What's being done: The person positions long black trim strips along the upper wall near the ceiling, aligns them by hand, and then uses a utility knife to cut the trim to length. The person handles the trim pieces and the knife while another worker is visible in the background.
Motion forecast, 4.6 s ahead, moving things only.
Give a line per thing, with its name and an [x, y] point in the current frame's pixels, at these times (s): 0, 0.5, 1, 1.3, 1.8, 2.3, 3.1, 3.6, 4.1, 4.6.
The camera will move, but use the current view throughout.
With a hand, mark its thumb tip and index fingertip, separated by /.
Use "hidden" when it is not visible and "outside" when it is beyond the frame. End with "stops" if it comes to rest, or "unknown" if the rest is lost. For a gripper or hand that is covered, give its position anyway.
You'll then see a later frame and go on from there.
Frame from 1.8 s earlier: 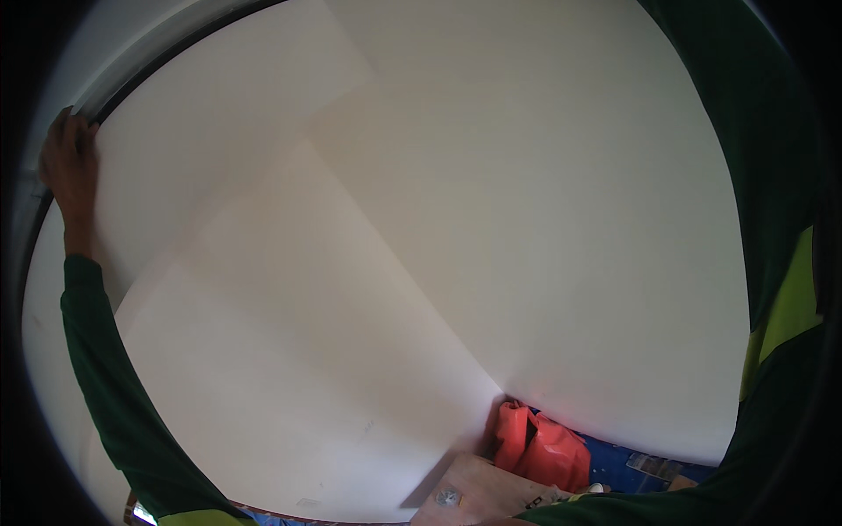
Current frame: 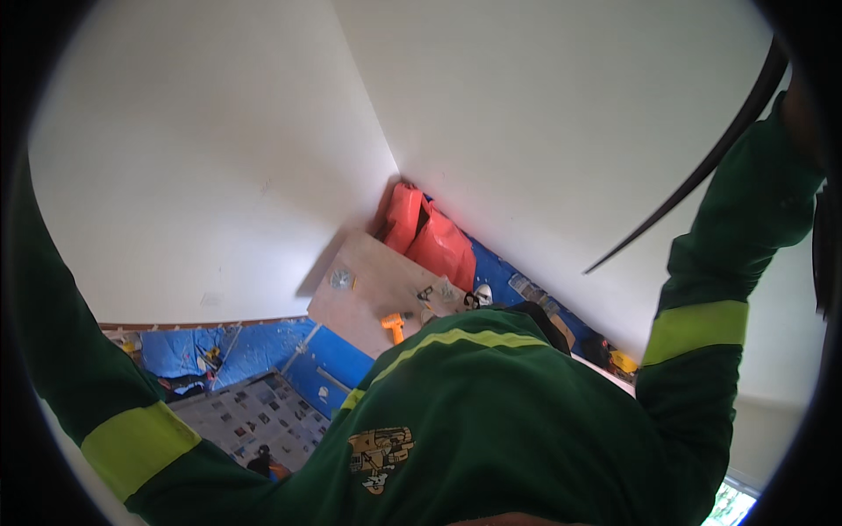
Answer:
long black trim strip with mitered end: hidden hidden hidden [81, 157] [76, 175] [94, 127] [319, 262] [352, 306] [383, 351] [391, 385]
black trim strip: hidden [547, 147] [506, 225] [505, 231] [503, 237] [504, 240] [516, 221] stops

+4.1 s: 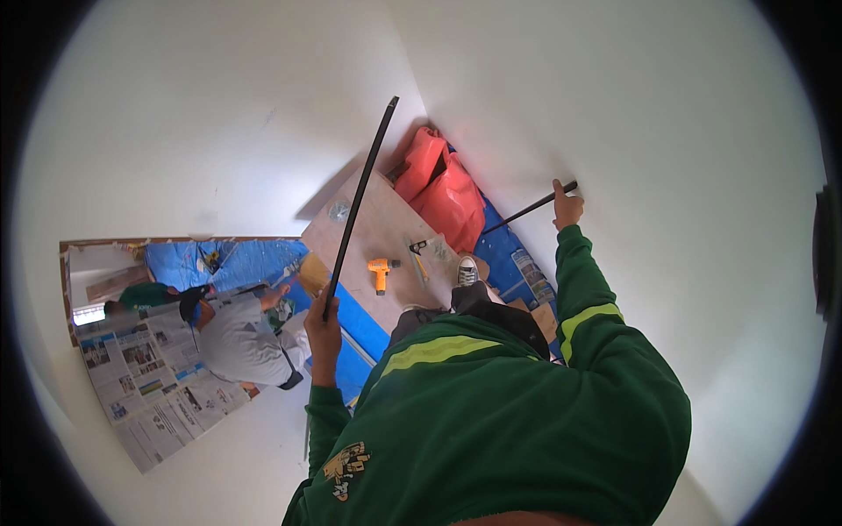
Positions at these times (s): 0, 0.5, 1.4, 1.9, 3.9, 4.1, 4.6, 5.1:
long black trim strip with mitered end: [326, 316] [328, 347] [299, 388] [310, 405] [327, 412] [316, 411] [308, 408] [314, 421]
black trim strip: [524, 212] [505, 222] [505, 222] hidden hidden hidden hidden hidden
left hand: [336, 299]/[328, 282] [331, 329]/[320, 315] [329, 376]/[314, 368] [344, 386]/[333, 380] [352, 403]/[363, 385] [336, 407]/[347, 385] [262, 382]/[266, 366] [261, 402]/[267, 388]
right hand: [555, 182]/[573, 203] [410, 200]/[412, 196] [213, 270]/[216, 272] [201, 319]/[205, 322] [215, 374]/[195, 359] [213, 374]/[203, 362] [242, 380]/[233, 365] [249, 306]/[251, 293]

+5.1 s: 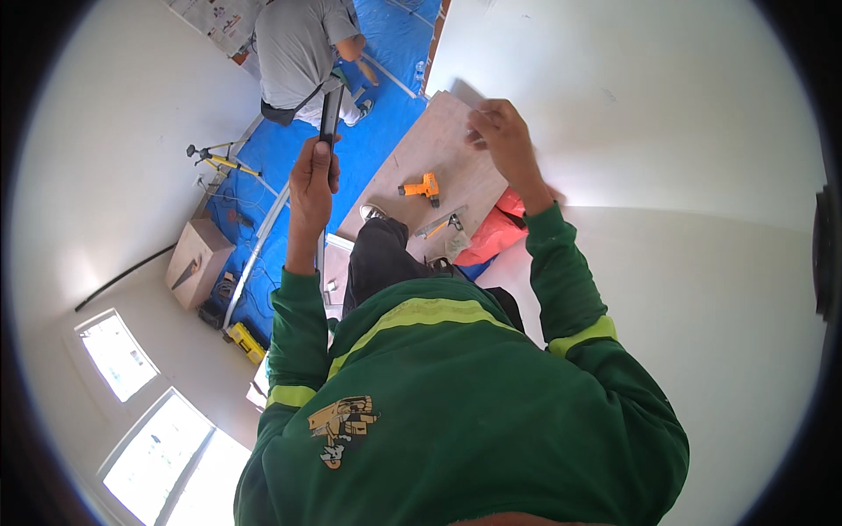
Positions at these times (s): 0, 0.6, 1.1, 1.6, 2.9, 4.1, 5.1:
long black trim strip with mitered end: [322, 237] [328, 154] [315, 223] [340, 225] [300, 289] [294, 285] [337, 327]
left hand: [322, 143]/[340, 142] [340, 136]/[342, 130] [355, 126]/[364, 127] [384, 124]/[388, 128] [326, 216]/[319, 218] [314, 223]/[285, 232] [348, 320]/[333, 300]
right hand: [472, 114]/[478, 110] [478, 135]/[484, 138] [418, 62]/[424, 69] [377, 26]/[383, 34] [328, 184]/[315, 169] [309, 212]/[317, 209] [330, 214]/[334, 210]

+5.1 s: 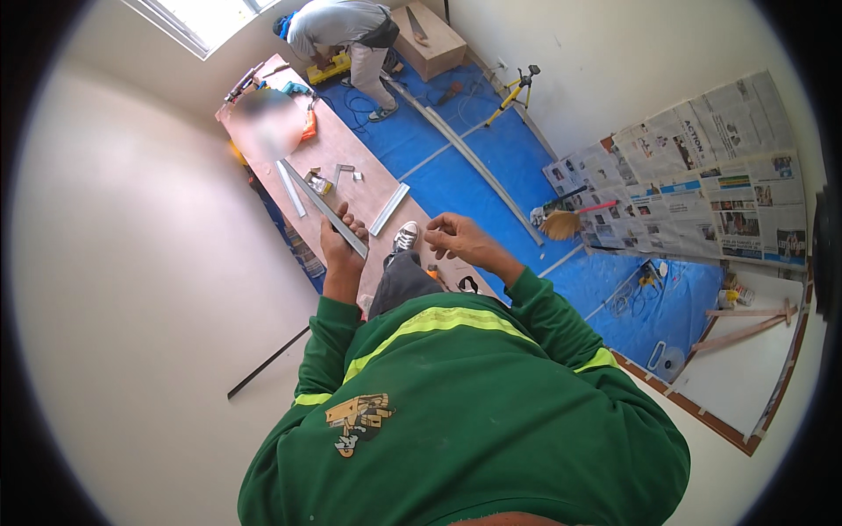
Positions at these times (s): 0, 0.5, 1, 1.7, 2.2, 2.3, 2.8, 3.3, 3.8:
long black trim strip with mitered end: [317, 201] [312, 184] [314, 175] [312, 181] [312, 180] [313, 181] [314, 181] [315, 176] [322, 166]
left hand: [322, 213]/[344, 203] [326, 202]/[349, 192] [333, 188]/[354, 181] [333, 194]/[350, 190] [330, 199]/[353, 190] [331, 200]/[353, 191] [332, 201]/[354, 193] [332, 191]/[352, 192] [342, 177]/[362, 179]
right hand: [428, 235]/[430, 234] [615, 280]/[619, 196] unknown

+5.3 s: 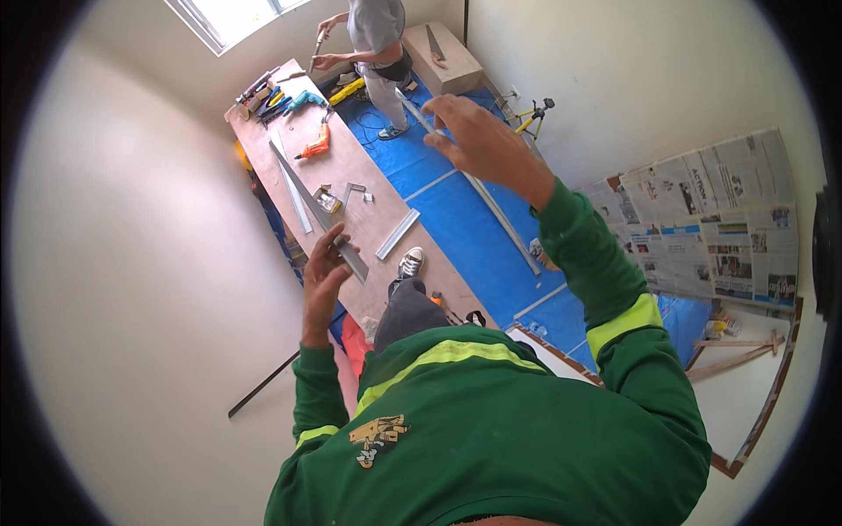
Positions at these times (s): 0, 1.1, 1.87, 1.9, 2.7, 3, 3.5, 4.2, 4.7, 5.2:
long black trim strip with mitered end: [313, 206] [250, 200] [383, 201] [388, 203] [362, 221] [352, 206] [357, 198] [358, 194] stops
flat metal file with wooden handle: hidden [361, 77] [495, 269] [498, 272] [492, 298] [496, 279] [495, 280] [493, 274] [467, 252] [474, 258]
left hand: [345, 257]/[343, 227] [292, 263]/[276, 257] [437, 245]/[448, 235] [439, 247]/[450, 237] [377, 235]/[393, 225] [372, 217]/[388, 216] [387, 210]/[401, 210] [382, 208]/[399, 209] [377, 200]/[388, 203] [373, 199]/[383, 200]
right hand: [432, 138]/[431, 110] [380, 85]/[358, 81] [483, 251]/[482, 270] [482, 254]/[482, 271] [487, 294]/[473, 279] [494, 288]/[485, 255] [493, 280]/[482, 253] [494, 283]/[481, 255] [479, 267]/[465, 231] [482, 273]/[469, 242]

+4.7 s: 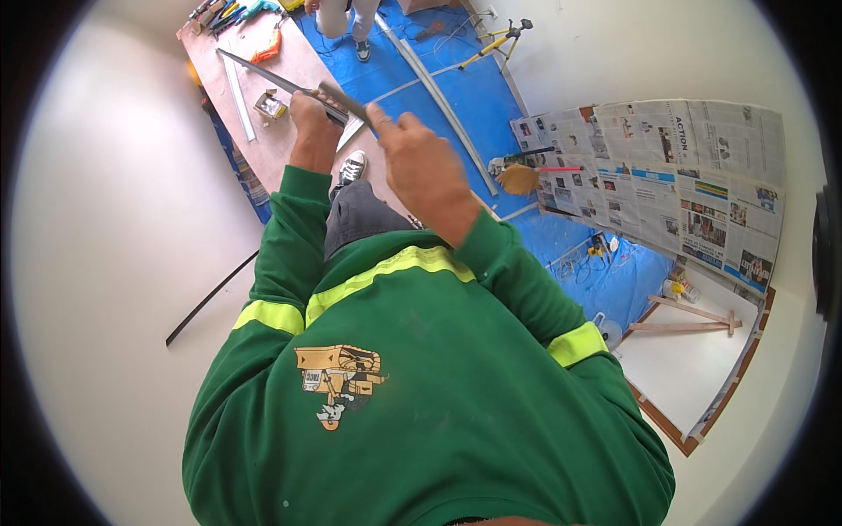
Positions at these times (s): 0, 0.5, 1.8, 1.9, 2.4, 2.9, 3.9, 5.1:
long black trim strip with mitered end: [276, 80] [276, 80] [260, 63] [268, 69] [281, 82] [275, 81] [246, 80] [244, 31]
flat metal file with wooden handle: [385, 133] [393, 140] [371, 116] [384, 125] [398, 145] [377, 137] [392, 112] [326, 80]
left hand: [302, 89]/[314, 91] [297, 87]/[308, 88] [277, 62]/[285, 60] [291, 72]/[299, 71] [299, 95]/[314, 95] [293, 94]/[309, 93] [257, 84]/[264, 84] [252, 15]/[262, 15]
right hand: [398, 152]/[384, 108] [403, 158]/[389, 121] [385, 144]/[374, 99] [394, 153]/[387, 112] [414, 168]/[406, 132] [385, 155]/[372, 119] [380, 114]/[374, 94] [322, 81]/[317, 17]

